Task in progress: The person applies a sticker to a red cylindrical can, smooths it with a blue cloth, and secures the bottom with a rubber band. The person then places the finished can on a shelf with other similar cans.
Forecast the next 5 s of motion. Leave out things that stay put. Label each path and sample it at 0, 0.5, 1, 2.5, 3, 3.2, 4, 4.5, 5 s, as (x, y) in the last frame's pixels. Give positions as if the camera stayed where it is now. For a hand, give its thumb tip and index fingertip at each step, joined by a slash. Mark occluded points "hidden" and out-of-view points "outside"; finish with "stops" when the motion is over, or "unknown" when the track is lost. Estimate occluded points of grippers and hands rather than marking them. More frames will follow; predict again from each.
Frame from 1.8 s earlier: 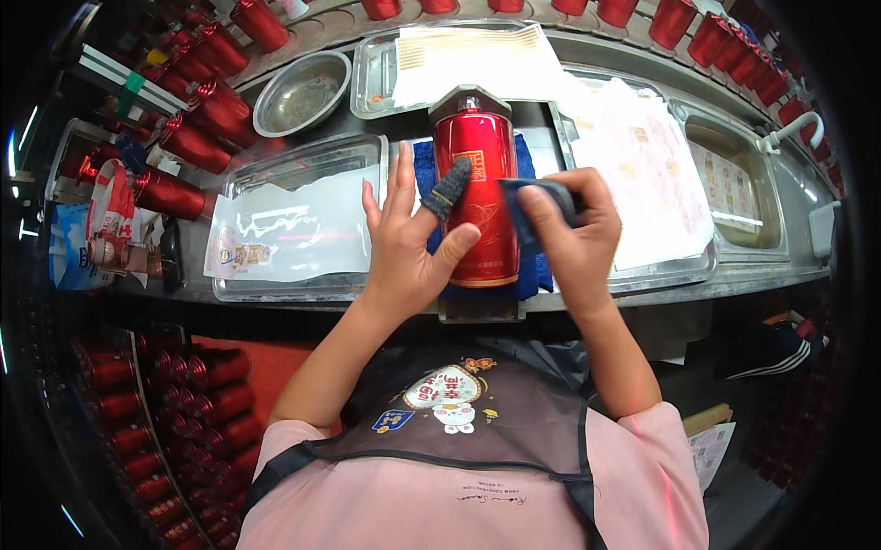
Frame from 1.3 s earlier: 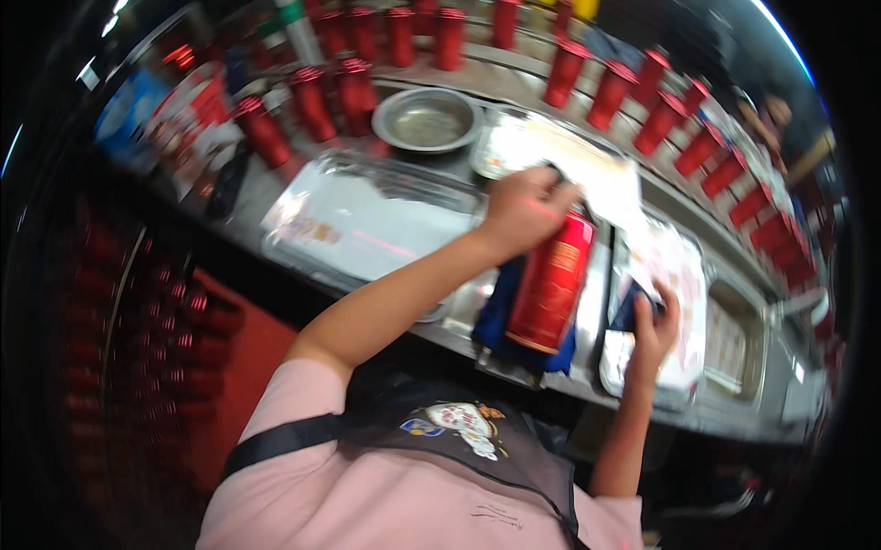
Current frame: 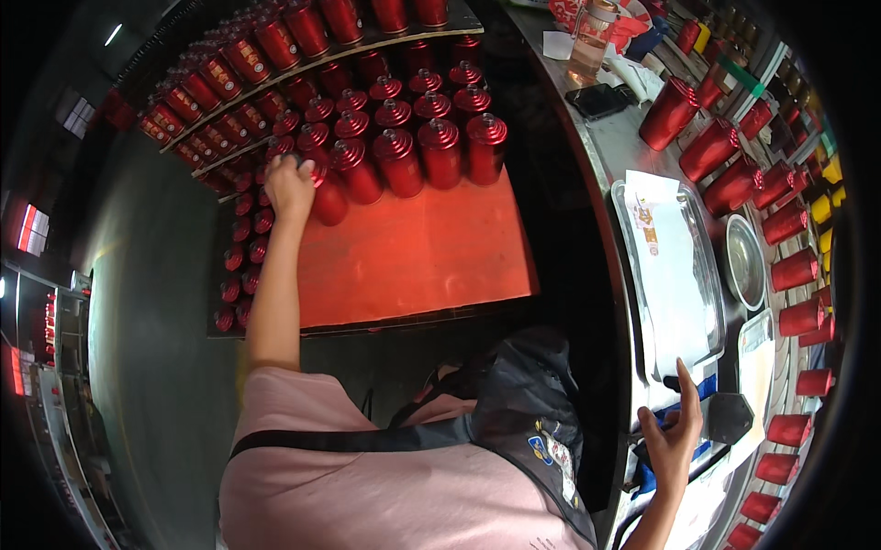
dark blue squeegee: (651, 456) (655, 454) (660, 449) hidden hidden hidden (773, 436) (780, 433) hidden
plain red bottle: (668, 113) (668, 113) (668, 113) (679, 458) (688, 442) (688, 442) (693, 446) stops
plain red bottle: hidden hidden hidden hidden hidden hidden (806, 352) (799, 271) (669, 108)
left hand: (309, 162)/(295, 167) (296, 158)/(282, 152) (339, 107)/(325, 105) (709, 476)/(709, 430) (704, 459)/(711, 407) (698, 452)/(705, 401) (809, 354)/(817, 317) (788, 237)/(789, 196) (681, 95)/(658, 63)
right hand: (645, 419)/(678, 367) (654, 417)/(685, 376) (649, 440)/(680, 413) (626, 468)/(683, 479) (631, 454)/(685, 464) (628, 470)/(686, 460) unknown

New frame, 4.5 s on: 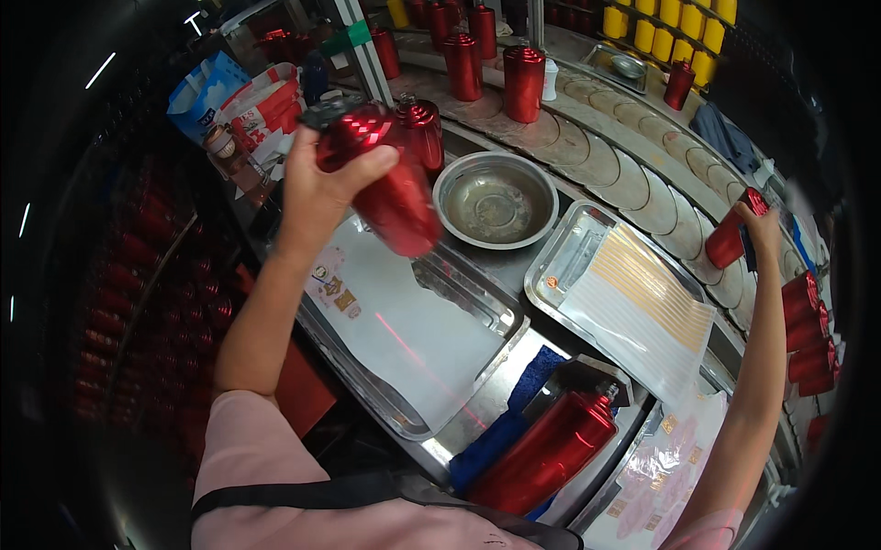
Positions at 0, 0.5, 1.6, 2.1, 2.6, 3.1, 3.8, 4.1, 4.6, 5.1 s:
dark blue squeegee: (749, 247) hidden (685, 216) (719, 234) (742, 249) (560, 301) outside outside outside outside
plain red bottle: (385, 179) (314, 157) stops
plain red bottle: (734, 231) (715, 222) (263, 201) (255, 189) stops
plain red bottle: (523, 82) (523, 82) (523, 82) (672, 162) (705, 210) (223, 268) (276, 196) (284, 213) stops
white backing paper: (396, 330) (396, 330) (396, 330) (396, 330) (396, 330) (396, 330) (396, 330) (396, 330) (396, 330) (419, 314)
left hand: (393, 149)/(363, 110) (323, 129)/(293, 126) (289, 182)/(250, 183) (268, 193)/(225, 191) (281, 212)/(254, 190) (530, 262)/(450, 137) (314, 184)/(266, 171) (303, 205)/(283, 207) (338, 243)/(344, 233) (383, 280)/(368, 265)
right hand: (740, 204)/(764, 211) (745, 198)/(762, 189) (662, 164)/(708, 145) (682, 151)/(725, 160) (729, 192)/(750, 200) (453, 200)/(523, 110) (724, 481)/(738, 434) (672, 545)/(690, 514) outside/(644, 542) outside

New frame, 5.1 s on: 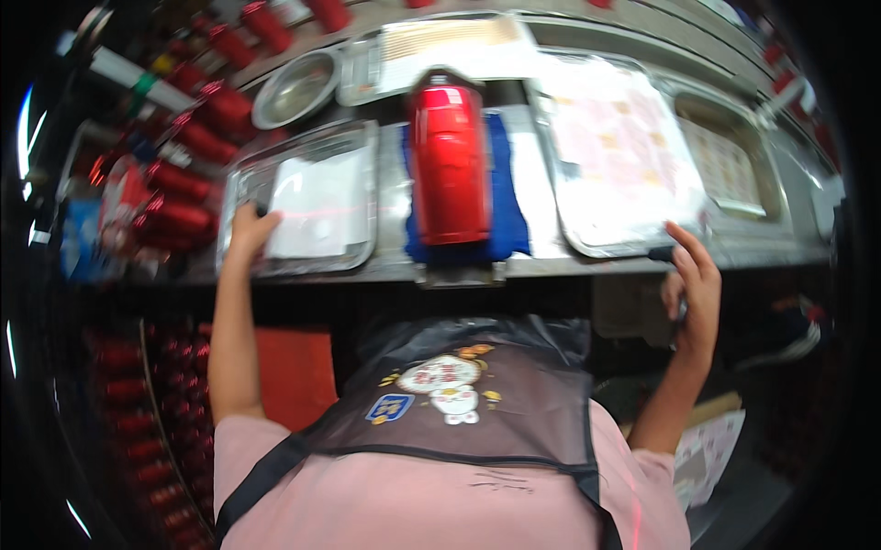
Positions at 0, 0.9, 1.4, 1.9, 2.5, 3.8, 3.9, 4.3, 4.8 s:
dark blue squeegee: (679, 316) (591, 310) (679, 373) (740, 298) (743, 207) (740, 208) stops
white backing paper: (314, 206) (578, 72) (715, 324) hidden hidden hidden hidden hidden hidden
pink and gold decal sheet: (720, 165) (720, 165) (720, 165) (720, 165) (713, 166) (685, 192) (687, 193) (690, 193) (696, 192)
left hand: (278, 214)/(264, 218) (464, 56)/(452, 57) (678, 298)/(668, 269) (677, 137)/(667, 124) (686, 132)/(683, 118) (674, 182)/(670, 180) (676, 184)/(672, 183) (684, 187)/(677, 190) (692, 185)/(685, 189)
right hand: (676, 252)/(668, 229) (625, 216)/(594, 174) (706, 349)/(711, 346) (761, 278)/(763, 273) (765, 189)/(766, 185) (762, 186)/(762, 184) (761, 186)/(761, 183) stops

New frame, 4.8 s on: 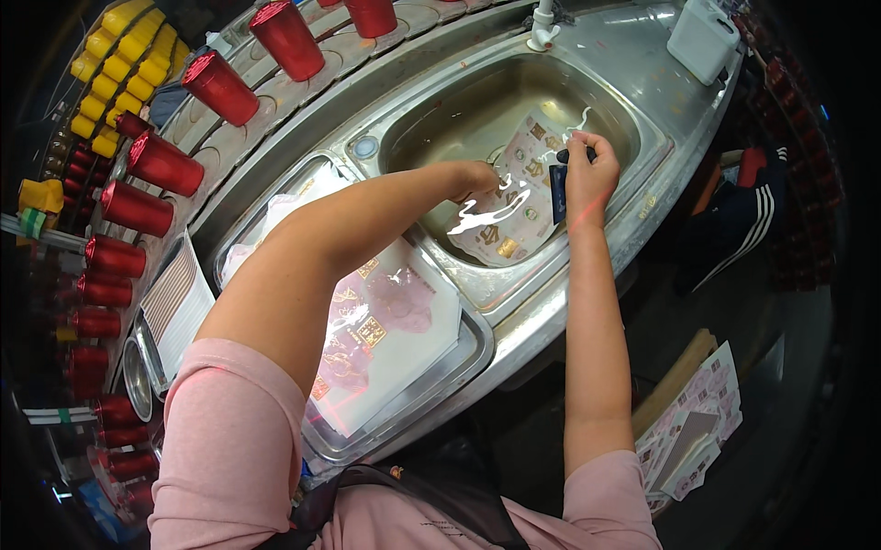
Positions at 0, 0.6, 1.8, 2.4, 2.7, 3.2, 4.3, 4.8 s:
dark blue squeegee: (559, 194) (557, 185) (352, 193) (184, 449) (229, 487) (232, 527) (345, 467) (338, 469)
pink and gold decal sheet: (512, 192) (488, 160) (110, 298) (154, 472) (185, 470) (204, 447) (199, 457) (193, 469)
left hand: (502, 190)/(500, 196) (450, 173)/(442, 173) (93, 285)/(105, 268) (143, 452)/(149, 430) (169, 455)/(176, 447) (182, 424)/(172, 404) (194, 411)/(185, 413) (177, 427)/(179, 431)
right hand: (573, 138)/(572, 134) (572, 129)/(570, 129) (286, 140)/(299, 144) (152, 433)/(155, 431) (199, 474)/(204, 473) (193, 499)/(189, 460) (283, 420)/(288, 382) (284, 426)/(283, 395)

